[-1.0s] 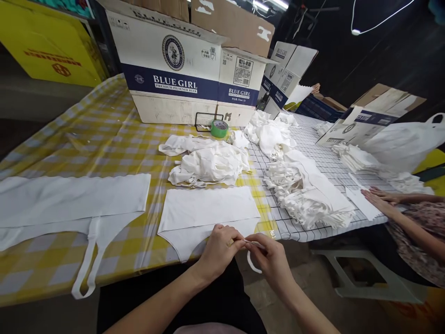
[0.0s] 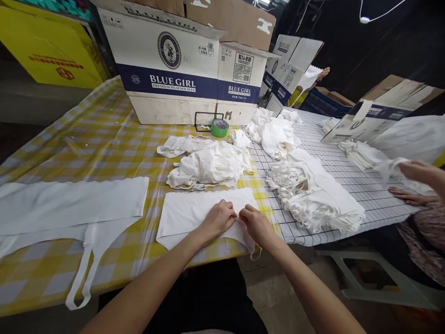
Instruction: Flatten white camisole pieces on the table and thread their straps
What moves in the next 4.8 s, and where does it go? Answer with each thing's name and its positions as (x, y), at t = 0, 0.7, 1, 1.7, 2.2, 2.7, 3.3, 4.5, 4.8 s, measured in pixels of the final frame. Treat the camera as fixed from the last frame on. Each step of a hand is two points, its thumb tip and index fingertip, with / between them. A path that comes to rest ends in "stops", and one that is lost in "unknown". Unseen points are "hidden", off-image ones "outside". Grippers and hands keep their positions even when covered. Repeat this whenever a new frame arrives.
white camisole: (207, 213) (208, 213) (208, 213) (210, 214) (212, 219) (212, 218) (210, 223) stops
left hand: (236, 218)/(238, 220) (235, 218)/(236, 222) (235, 218)/(235, 223) (230, 231)/(239, 225) (195, 240)/(206, 220) (193, 248)/(203, 227) (192, 247)/(202, 227) (222, 311)/(228, 314) (219, 303)/(225, 311)
right hand: (244, 216)/(242, 221) (241, 216)/(238, 220) (241, 220)/(236, 223) (263, 253)/(260, 246) (196, 294)/(198, 271) outside outside (237, 313)/(233, 292) (224, 293)/(212, 286)

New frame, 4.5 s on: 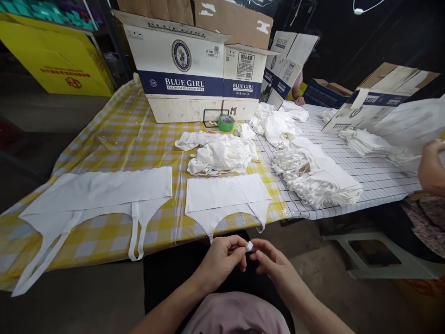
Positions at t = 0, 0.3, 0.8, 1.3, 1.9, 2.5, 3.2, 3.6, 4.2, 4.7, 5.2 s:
left hand: (247, 248)/(252, 253) (244, 244)/(249, 252) (226, 235)/(235, 222) (224, 226)/(223, 234) (213, 205)/(214, 207) (212, 202)/(212, 205) (210, 202)/(210, 207) (210, 203)/(212, 205) (210, 203)/(212, 205) (212, 201)/(213, 203) (214, 205)/(215, 205)
right hand: (258, 252)/(252, 243) (247, 240)/(236, 239) (237, 237)/(236, 249) (226, 229)/(223, 227) (220, 203)/(220, 210) (216, 198)/(218, 201) (221, 197)/(220, 203) (222, 199)/(219, 204) (220, 201)/(221, 205) stops

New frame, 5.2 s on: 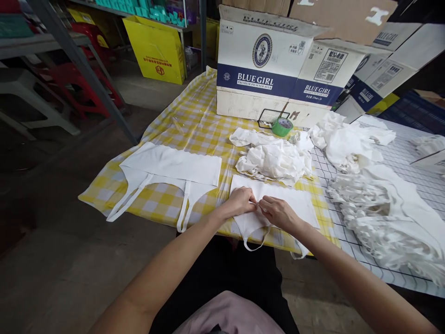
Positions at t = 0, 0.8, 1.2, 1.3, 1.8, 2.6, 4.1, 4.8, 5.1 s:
white camisole: (273, 205) (272, 205) (272, 205) (272, 205) (272, 205) (276, 205) (275, 191) stops
left hand: (257, 207)/(257, 207) (258, 205)/(258, 204) (258, 205)/(259, 204) (258, 205)/(259, 204) (259, 204)/(259, 204) (247, 203)/(254, 193) (274, 196)/(283, 185) (289, 216)/(300, 204) (288, 216)/(301, 204)
right hand: (264, 207)/(263, 212) (261, 202)/(260, 207) (261, 202)/(262, 208) (262, 202)/(262, 208) (264, 202)/(265, 209) (260, 259)/(256, 251) (308, 207)/(309, 192) (308, 221)/(303, 214) (308, 220)/(302, 218)

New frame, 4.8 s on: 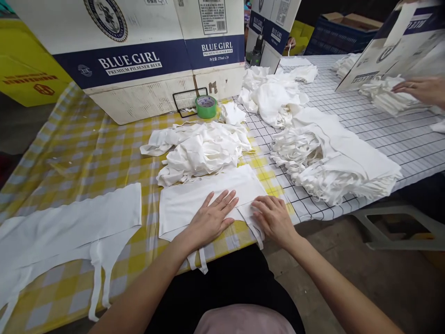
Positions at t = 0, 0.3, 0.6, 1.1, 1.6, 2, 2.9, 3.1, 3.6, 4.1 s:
white camisole: (212, 198) (212, 198) (212, 198) (211, 197) (212, 197) (213, 200) (210, 208) (203, 207) (168, 195) hidden
left hand: (233, 218)/(241, 199) (233, 219)/(240, 199) (229, 220)/(241, 212) (229, 220)/(241, 213) (229, 220)/(241, 213) (206, 223)/(214, 207) (163, 213)/(168, 203) (162, 201)/(158, 201) (69, 206)/(89, 188) unknown
right hand: (254, 213)/(248, 207) (252, 213)/(248, 212) (245, 207)/(245, 206) (246, 206)/(245, 207) (249, 205)/(247, 204) (274, 245)/(276, 240) (218, 284)/(217, 275) (247, 209)/(247, 204) (252, 162)/(256, 165) unknown

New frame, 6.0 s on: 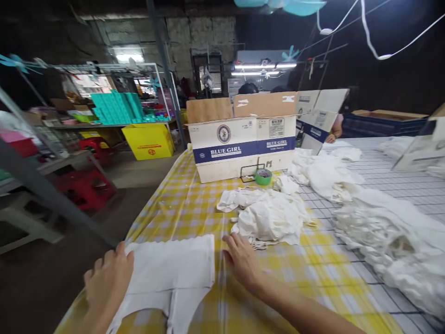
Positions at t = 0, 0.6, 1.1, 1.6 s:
white camisole: (169, 274) (151, 274) stops
white camisole: (271, 212) (275, 199) (283, 204) (262, 256)
left hand: (134, 252)/(129, 243) (266, 212)/(262, 194) (258, 191)/(254, 199) (272, 199)/(268, 207)
right hand: (232, 246)/(226, 237) (288, 178)/(287, 185) (303, 164)/(302, 171) (274, 228)/(267, 209)

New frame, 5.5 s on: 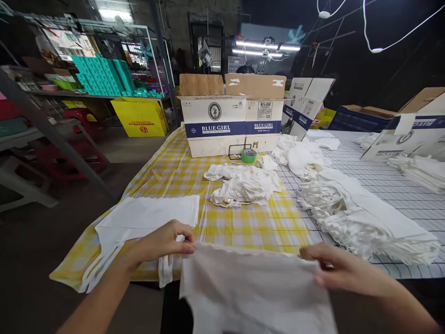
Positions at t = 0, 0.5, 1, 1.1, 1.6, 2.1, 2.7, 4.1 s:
white camisole: (256, 292) (252, 243) (250, 239) (249, 238) (246, 228) (246, 230) (247, 231) (243, 223)
left hand: (196, 247)/(191, 250) (209, 219)/(207, 222) (212, 215)/(215, 211) (212, 213)/(215, 206) (214, 215)/(216, 203) (205, 227)/(208, 222) (212, 212)/(211, 216) (282, 244)/(290, 233)

